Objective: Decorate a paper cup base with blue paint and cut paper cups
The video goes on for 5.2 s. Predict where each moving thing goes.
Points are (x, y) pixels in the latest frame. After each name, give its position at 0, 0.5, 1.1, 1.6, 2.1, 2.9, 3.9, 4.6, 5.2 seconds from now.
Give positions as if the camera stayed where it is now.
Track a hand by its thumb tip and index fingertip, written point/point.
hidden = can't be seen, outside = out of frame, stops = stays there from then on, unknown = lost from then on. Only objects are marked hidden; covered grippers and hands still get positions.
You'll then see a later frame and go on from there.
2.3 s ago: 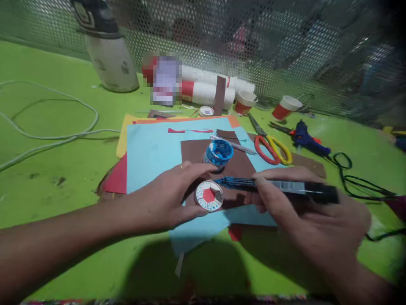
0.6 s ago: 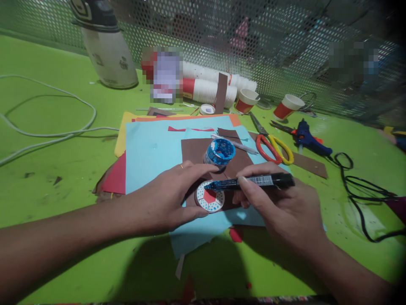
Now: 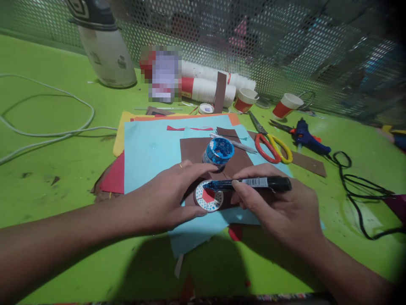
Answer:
black marker pen: (248, 184) (260, 179) (252, 181) (251, 180) (249, 181) (255, 180) (252, 182) (269, 183) (257, 181)
right hand: (235, 184)/(234, 183) (247, 175)/(248, 179) (241, 178)/(239, 180) (239, 177)/(238, 181) (235, 178)/(237, 182) (241, 175)/(243, 180) (235, 178)/(240, 183) (253, 175)/(256, 184) (244, 174)/(246, 184)

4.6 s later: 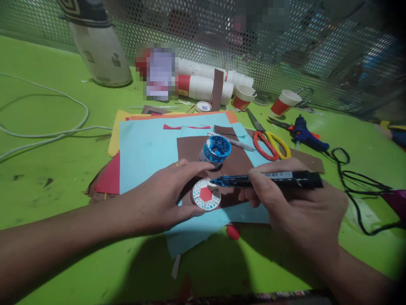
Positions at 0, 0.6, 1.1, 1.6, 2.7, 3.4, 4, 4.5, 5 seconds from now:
black marker pen: (266, 180) (254, 179) (248, 178) (247, 178) (254, 177) (250, 178) (260, 181) (303, 175) (290, 156)
left hand: (201, 206)/(216, 170) (201, 206)/(217, 170) (202, 206)/(214, 170) (201, 206)/(215, 170) (201, 205)/(216, 170) (201, 205)/(215, 171) (203, 206)/(215, 171) (206, 217)/(217, 167) (201, 209)/(216, 166)
right hand: (250, 173)/(254, 182) (242, 172)/(244, 182) (236, 173)/(238, 180) (234, 172)/(239, 185) (241, 170)/(244, 182) (236, 174)/(239, 180) (243, 174)/(249, 181) (284, 156)/(283, 164) (299, 143)/(285, 146)

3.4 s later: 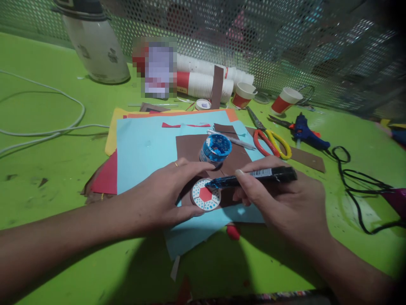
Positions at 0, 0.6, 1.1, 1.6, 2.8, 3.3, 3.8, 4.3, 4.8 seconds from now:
black marker pen: (251, 178) (261, 181) (307, 175) (292, 155) (230, 138) (236, 135) (281, 119) (271, 127) (272, 160)
left hand: (200, 205)/(215, 170) (203, 206)/(215, 171) (206, 217)/(217, 166) (201, 209)/(215, 166) (196, 206)/(209, 178) (198, 206)/(212, 178) (198, 207)/(211, 176) (199, 207)/(211, 178) (203, 210)/(211, 178)
right hand: (236, 174)/(240, 180) (244, 174)/(250, 181) (287, 155)/(286, 163) (302, 142)/(288, 145) (221, 139)/(223, 140) (227, 136)/(229, 139) (292, 100)/(277, 124) (284, 107)/(272, 127) (283, 136)/(266, 152)

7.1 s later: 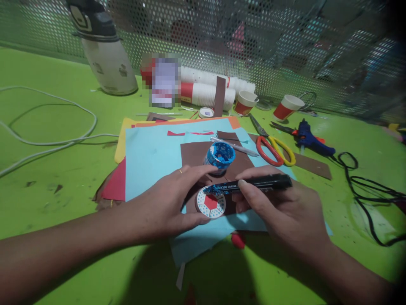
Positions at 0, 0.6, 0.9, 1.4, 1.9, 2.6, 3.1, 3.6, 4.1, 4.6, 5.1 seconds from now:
black marker pen: (248, 186) (247, 186) (247, 185) (264, 183) (252, 186) (249, 186) (249, 187) (257, 186) (253, 187) (252, 188) (273, 186)
right hand: (240, 185)/(238, 186) (239, 186)/(237, 186) (237, 185)/(235, 187) (253, 178)/(251, 189) (242, 184)/(241, 186) (241, 184)/(240, 186) (238, 183)/(238, 189) (243, 183)/(245, 188) (241, 183)/(241, 188) (240, 183)/(240, 188) (252, 181)/(255, 188)

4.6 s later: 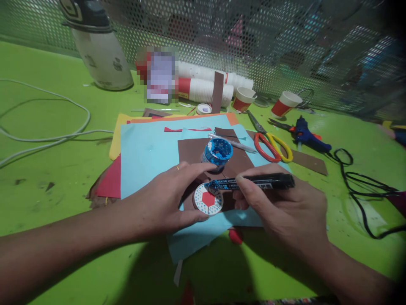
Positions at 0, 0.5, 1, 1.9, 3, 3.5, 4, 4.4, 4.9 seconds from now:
black marker pen: (250, 183) (270, 181) (254, 184) (253, 188) (256, 183) (252, 183) (252, 185) (277, 181) (281, 179)
right hand: (238, 179)/(238, 184) (250, 176)/(253, 183) (240, 179)/(243, 185) (237, 182)/(240, 190) (245, 174)/(242, 182) (238, 176)/(238, 180) (238, 178)/(238, 184) (259, 172)/(257, 183) (269, 170)/(265, 168)

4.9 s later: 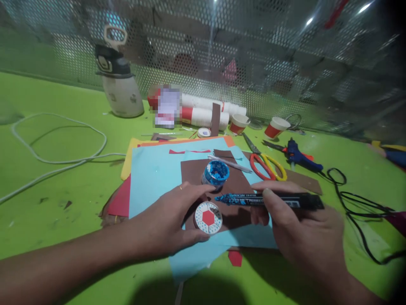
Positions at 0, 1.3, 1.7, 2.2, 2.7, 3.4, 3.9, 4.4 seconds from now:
black marker pen: (269, 200) (235, 164) (238, 166) (238, 171) (232, 173) (232, 173) (235, 173) (231, 174)
left hand: (207, 234)/(217, 190) (203, 191)/(201, 171) (218, 191)/(218, 160) (213, 192)/(213, 166) (213, 191)/(213, 158) (211, 193)/(212, 163) (213, 194)/(211, 169) (210, 193)/(211, 169)
right hand: (259, 192)/(255, 190) (224, 163)/(225, 165) (228, 163)/(228, 160) (227, 173)/(223, 165) (223, 177)/(217, 169) (224, 178)/(217, 173) (223, 179)/(219, 178) (225, 170)/(226, 178)

